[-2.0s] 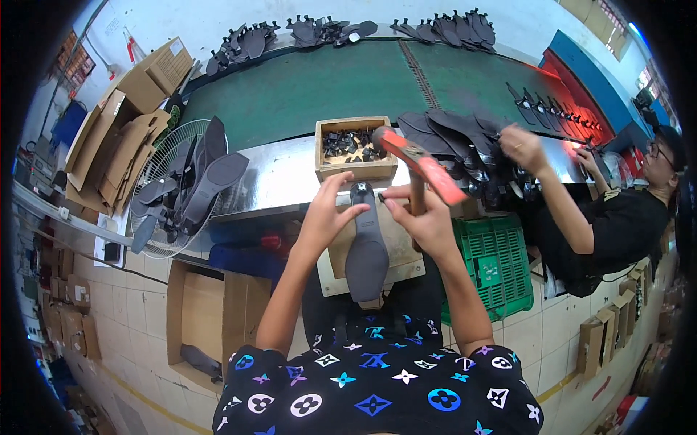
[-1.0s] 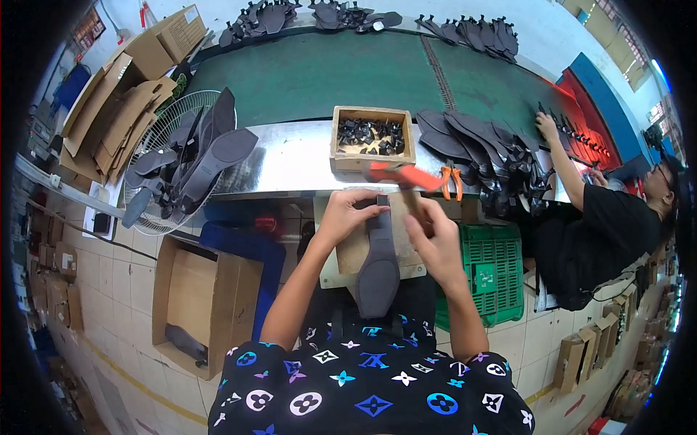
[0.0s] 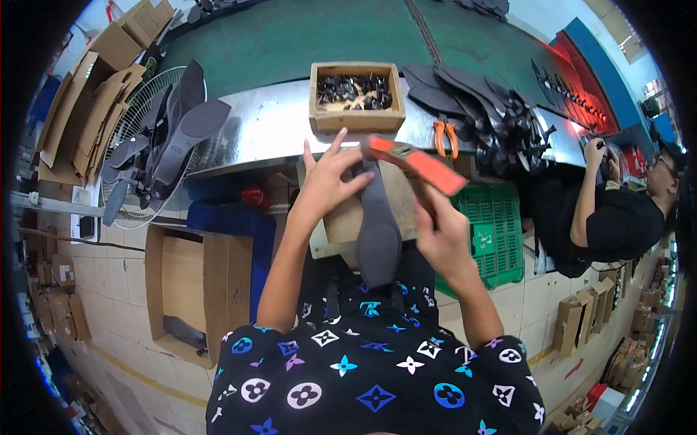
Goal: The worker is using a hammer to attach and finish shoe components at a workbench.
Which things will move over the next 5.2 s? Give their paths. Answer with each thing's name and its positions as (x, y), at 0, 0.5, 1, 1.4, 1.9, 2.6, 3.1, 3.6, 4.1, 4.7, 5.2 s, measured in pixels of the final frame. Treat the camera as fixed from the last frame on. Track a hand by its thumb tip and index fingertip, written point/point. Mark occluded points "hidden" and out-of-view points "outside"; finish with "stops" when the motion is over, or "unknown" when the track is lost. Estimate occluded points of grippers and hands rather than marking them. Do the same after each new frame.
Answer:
red-headed hammer with wooden handle: (420, 183) (372, 196) (376, 198) (376, 198) (376, 198) (376, 198) (376, 198) (376, 198) (370, 189) (452, 201) (501, 246)
dark gray heeled shoe sole: (377, 224) (387, 309) (396, 323) (395, 326) (428, 270) (493, 235) (497, 221) stops
dark gray heeled shoe sole: hidden hidden hidden hidden hidden hidden (563, 91) (318, 247) (306, 224) (370, 212) (374, 211)
small black heel tip: (388, 213) (401, 251) (412, 276) (410, 274) (447, 202) hidden hidden hidden hidden hidden hidden
left hand: (369, 187)/(367, 158) (402, 270)/(410, 283) (416, 295)/(432, 305) (411, 291)/(424, 309) (449, 218)/(446, 197) (443, 190)/(437, 159) (400, 164)/(395, 120) (321, 205)/(330, 212) (290, 182)/(311, 185) (368, 187)/(326, 156) (344, 93)/(339, 93)
right hand: (428, 215)/(433, 189) (401, 217)/(395, 191) (441, 263)/(395, 276) (436, 263)/(386, 278) (439, 286)/(435, 276) (517, 217)/(520, 215) (558, 89)/(558, 73) (392, 229)/(395, 165) (393, 218)/(408, 170) (440, 219)/(450, 209) (485, 238)/(476, 236)

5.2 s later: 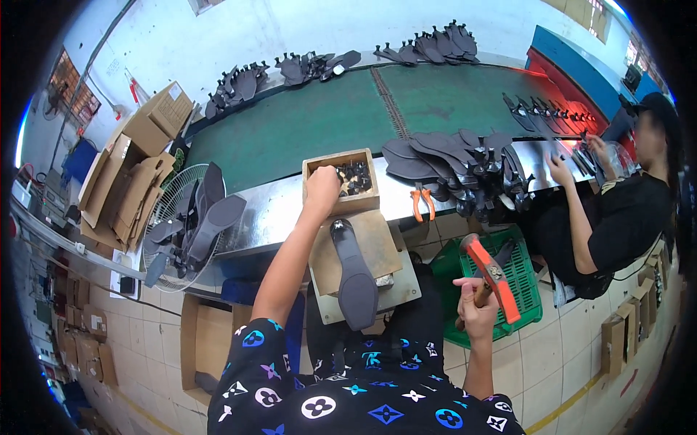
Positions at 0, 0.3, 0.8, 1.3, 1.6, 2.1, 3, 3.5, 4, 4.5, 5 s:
red-headed hammer with wooden handle: (487, 287) (474, 253) (424, 216) (367, 209) (357, 218) (361, 212) (431, 240) (370, 237) (354, 260) stops
dark gray heeled shoe sole: (353, 274) (353, 274) (353, 274) (366, 282) (366, 283) (365, 282) (364, 282) (364, 334) (356, 379) (361, 405) (374, 376)
small black heel tip: hidden (370, 185) (377, 226) (351, 221) (351, 224) (351, 230) (350, 232) (359, 273) (376, 336) (377, 362) (363, 315)
left hand: (336, 178)/(333, 178) (362, 186)/(361, 186) (358, 237)/(343, 220) (353, 237)/(348, 224) (352, 239)/(348, 226) (351, 239)/(350, 226) (358, 250)/(337, 210) (359, 287)/(366, 288) (362, 351)/(379, 359) (358, 381)/(372, 382) (361, 339)/(363, 337)
right hand: (465, 284)/(459, 284) (445, 257)/(439, 253) (384, 234)/(383, 224) (357, 223)/(360, 217) (357, 231)/(356, 223) (362, 235)/(363, 223) (393, 262)/(393, 248) (378, 253)/(381, 240) (378, 344)/(370, 324) (371, 377)/(371, 347) (361, 324)/(340, 302)

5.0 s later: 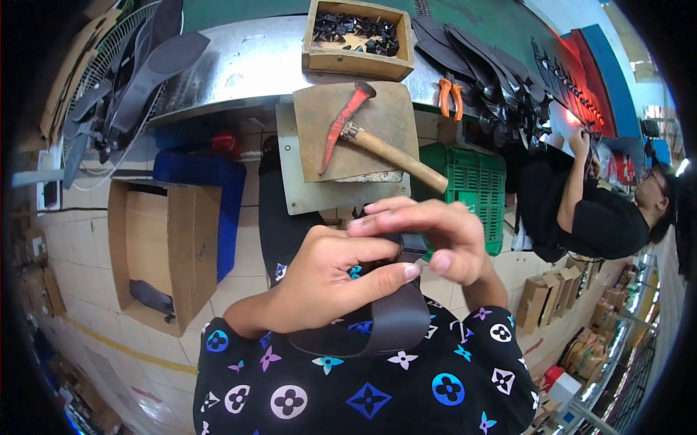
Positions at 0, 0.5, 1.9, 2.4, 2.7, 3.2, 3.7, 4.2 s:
red-headed hammer with wooden handle: (369, 141) (369, 141) (400, 157) (428, 219) (456, 200) (472, 106) (424, 82) (370, 71)
dark gray heeled shoe sole: (392, 318) (319, 216) hidden hidden hidden hidden hidden hidden
dark gray heeled shoe sole: hidden hidden (370, 178) (421, 184) (421, 184) (421, 184) (355, 163) (372, 180)
small black heel tip: hidden hidden hidden hidden hidden (424, 108) (390, 91) (356, 103)
left hand: (405, 279)/(397, 272) (288, 222)/(295, 196) (322, 136)/(316, 133) (335, 23)/(331, 20) (331, 20)/(326, 20) (405, 121)/(414, 107) (352, 94)/(349, 81) (358, 112)/(354, 94)
right hand: (421, 264)/(377, 218) (409, 170)/(408, 133) (404, 183)/(425, 170) (420, 236)/(414, 228) (440, 208)/(438, 192) (435, 122)/(429, 107) (398, 102)/(395, 92) (371, 102)/(370, 88)

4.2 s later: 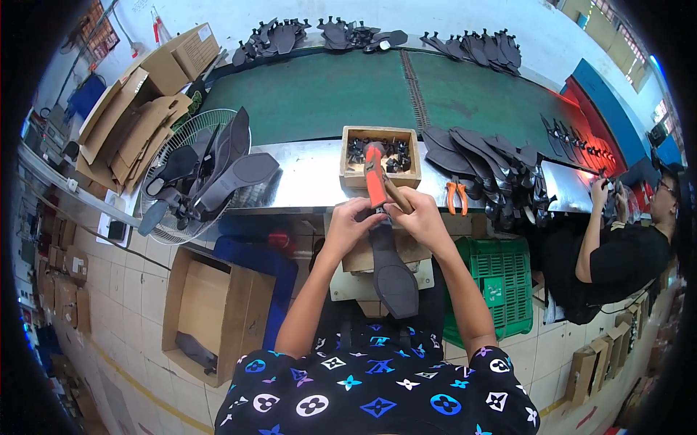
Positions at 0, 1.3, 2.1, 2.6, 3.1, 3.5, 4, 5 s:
red-headed hammer with wooden handle: (388, 185) (419, 216) (429, 235) (380, 250) stops
dark gray heeled shoe sole: (390, 266) (389, 263) (391, 267) (390, 341) (398, 351) (403, 359) (395, 351) hidden
small black heel tip: (380, 210) (383, 211) (383, 217) (406, 296) (411, 310) (416, 322) (409, 308) hidden
left hand: (382, 217)/(379, 203) (382, 222)/(381, 205) (380, 239)/(379, 224) (404, 314)/(404, 321) (410, 324)/(430, 338) (413, 330)/(431, 329) (408, 325)/(410, 339) (363, 200)/(356, 176)
right hand: (390, 208)/(389, 198) (426, 249)/(430, 218) (426, 253)/(430, 218) (401, 279)/(392, 255) (433, 288)/(396, 314) (413, 324)/(395, 318) (457, 271)/(405, 272) (584, 142)/(576, 142)

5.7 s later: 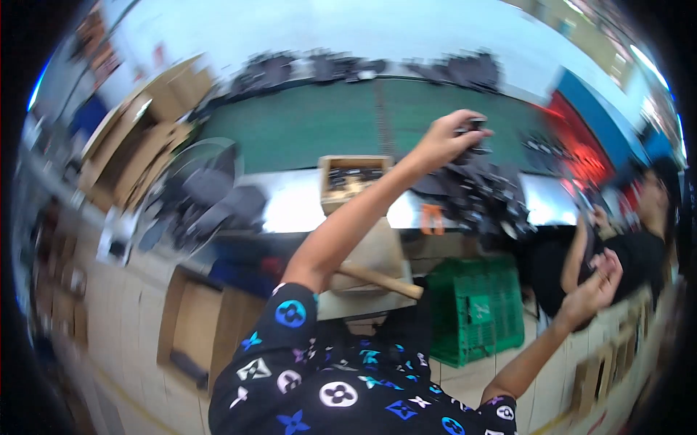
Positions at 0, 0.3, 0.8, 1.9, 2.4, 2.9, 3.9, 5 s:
red-headed hammer with wooden handle: (354, 271) (354, 271) (354, 271) (354, 271) (354, 271) (354, 271) (464, 314) (424, 228)
dark gray heeled shoe sole: (588, 234) (401, 129) (250, 201) hidden hidden hidden hidden hidden
dark gray heeled shoe sole: (468, 144) (233, 117) (205, 223) hidden hidden hidden hidden hidden
dark gray heeled shoe sole: hidden hidden hidden hidden (500, 177) (393, 159) (335, 279) (344, 280)
left hand: (478, 136)/(477, 123) (242, 99)/(240, 71) (202, 237)/(175, 212) (163, 226)/(146, 216) unknown
right hand: (609, 258)/(602, 248) (453, 143)/(440, 138) (254, 219)/(269, 191) (242, 220)/(241, 203) (498, 183)/(505, 178) (430, 175)/(423, 163) (444, 319)/(447, 330) (384, 250)/(387, 245)

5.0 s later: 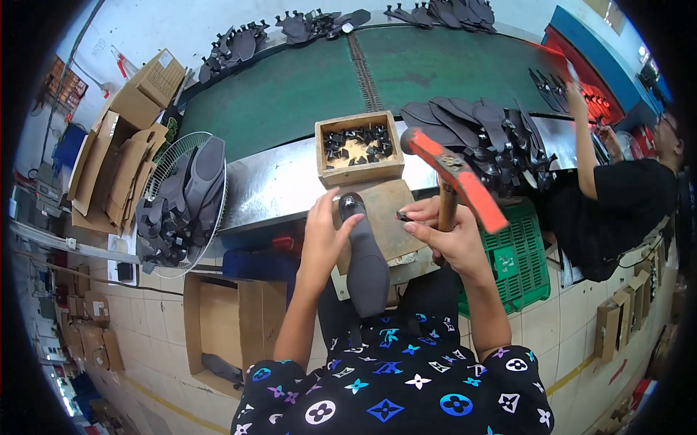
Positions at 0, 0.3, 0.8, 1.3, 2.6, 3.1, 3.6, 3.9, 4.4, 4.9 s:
red-headed hammer with wooden handle: (450, 192) (397, 179) (455, 203) (440, 218) (387, 166) (372, 178) (384, 189) (406, 208) (470, 214) (414, 219)
dark gray heeled shoe sole: (364, 256) (371, 260) (372, 267) (372, 267) (376, 253) (385, 257) (387, 258) (387, 257) (383, 256) (392, 252)
small black heel tip: (403, 216) (359, 202) (379, 218) (391, 242) (369, 192) (372, 193) (374, 194) (375, 195) (370, 200) hidden
left hand: (358, 212)/(341, 188) (362, 206)/(358, 196) (374, 224)/(376, 210) (387, 248)/(383, 240) (371, 201)/(362, 192) (374, 206)/(366, 193) (373, 207)/(369, 195) (372, 206)/(372, 190) (378, 217)/(337, 172) (378, 216)/(367, 192)
right hand: (407, 225)/(409, 217) (379, 204)/(380, 200) (420, 214)/(415, 208) (406, 244)/(404, 227) (380, 187)/(380, 178) (379, 196)/(381, 189) (386, 206)/(388, 191) (413, 235)/(413, 209) (436, 244)/(434, 217) (416, 236)/(414, 215)

